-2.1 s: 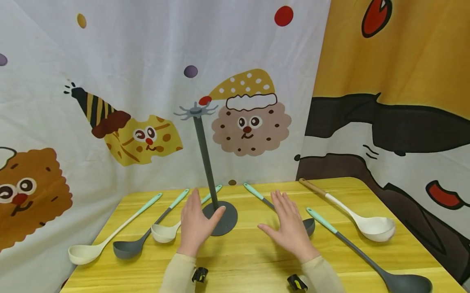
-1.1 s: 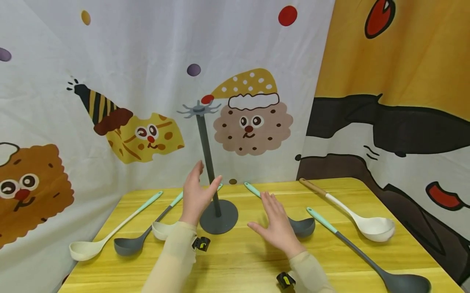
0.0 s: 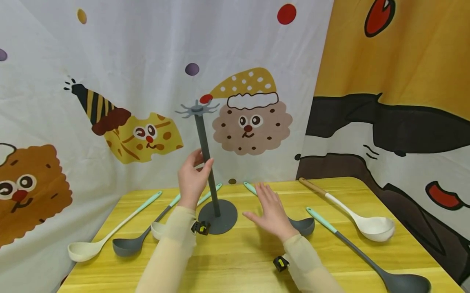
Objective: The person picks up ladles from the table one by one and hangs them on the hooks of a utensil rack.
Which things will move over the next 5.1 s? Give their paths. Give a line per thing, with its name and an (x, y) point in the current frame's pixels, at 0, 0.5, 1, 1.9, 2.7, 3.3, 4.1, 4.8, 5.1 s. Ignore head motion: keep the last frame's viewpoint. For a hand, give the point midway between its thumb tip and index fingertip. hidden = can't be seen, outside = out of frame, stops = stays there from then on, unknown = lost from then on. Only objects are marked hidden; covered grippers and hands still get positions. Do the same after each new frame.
gray utensil rack with hooks: (209, 171) (209, 171) (210, 171) (230, 177) (243, 182) (249, 184) stops
left hand: (209, 154) (211, 156) (214, 157) (235, 165) (250, 170) (255, 172) stops
right hand: (251, 199) (249, 194) (250, 190) (259, 178) unknown

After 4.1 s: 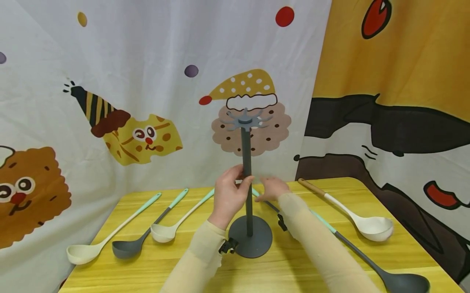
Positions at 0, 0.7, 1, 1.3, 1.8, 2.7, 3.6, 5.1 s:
gray ladle with mint handle: (277, 210) (277, 210) (277, 210) (277, 210) (278, 211) (276, 196) (277, 182) (281, 156)
right hand: (259, 189) (261, 200) (264, 208) (265, 209) (270, 206) (272, 194) (275, 180) (281, 156)

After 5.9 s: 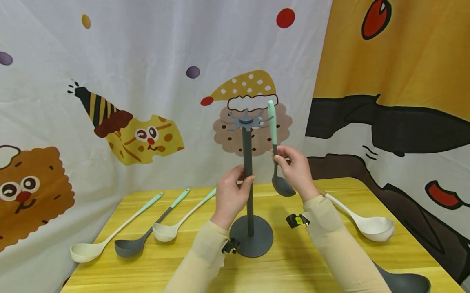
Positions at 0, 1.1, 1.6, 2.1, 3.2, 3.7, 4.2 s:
gray ladle with mint handle: (275, 152) (271, 156) (269, 161) (265, 164) (258, 165) stops
right hand: (275, 154) (272, 159) (270, 165) (265, 169) (264, 170) (269, 176) (276, 186)

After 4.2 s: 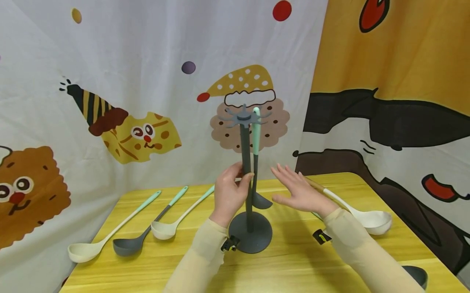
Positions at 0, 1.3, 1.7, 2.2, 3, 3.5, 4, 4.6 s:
gray serving spoon with mint handle: (413, 275) (413, 275) (413, 275) (413, 275) (413, 275) (413, 275) (413, 275) (359, 248)
right hand: (274, 182) (296, 209) (303, 215) (312, 216) (320, 218) (325, 224) (329, 227) (331, 228)

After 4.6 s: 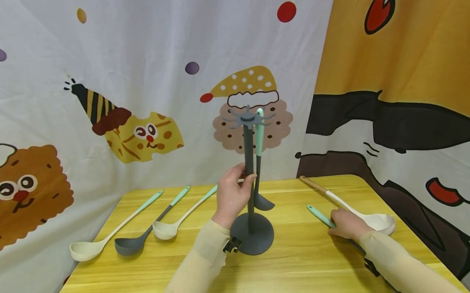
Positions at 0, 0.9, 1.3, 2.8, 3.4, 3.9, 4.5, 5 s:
gray serving spoon with mint handle: (363, 251) (361, 250) (360, 248) (334, 222) (325, 214) (316, 209) (306, 199) (303, 189)
right hand: (333, 230) (333, 229) (332, 227) (317, 201) (313, 194) (308, 190) (304, 183) (302, 174)

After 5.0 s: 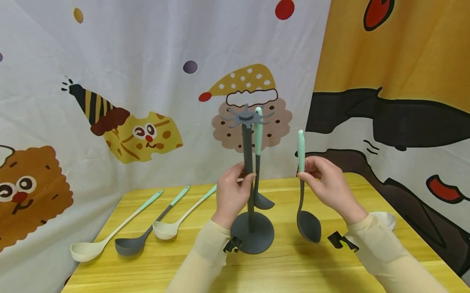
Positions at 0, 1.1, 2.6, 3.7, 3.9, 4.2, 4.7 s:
gray serving spoon with mint handle: (302, 188) (290, 175) (278, 172) (270, 177) (268, 177) (266, 178) (266, 172)
right hand: (302, 172) (291, 158) (278, 155) (268, 159) stops

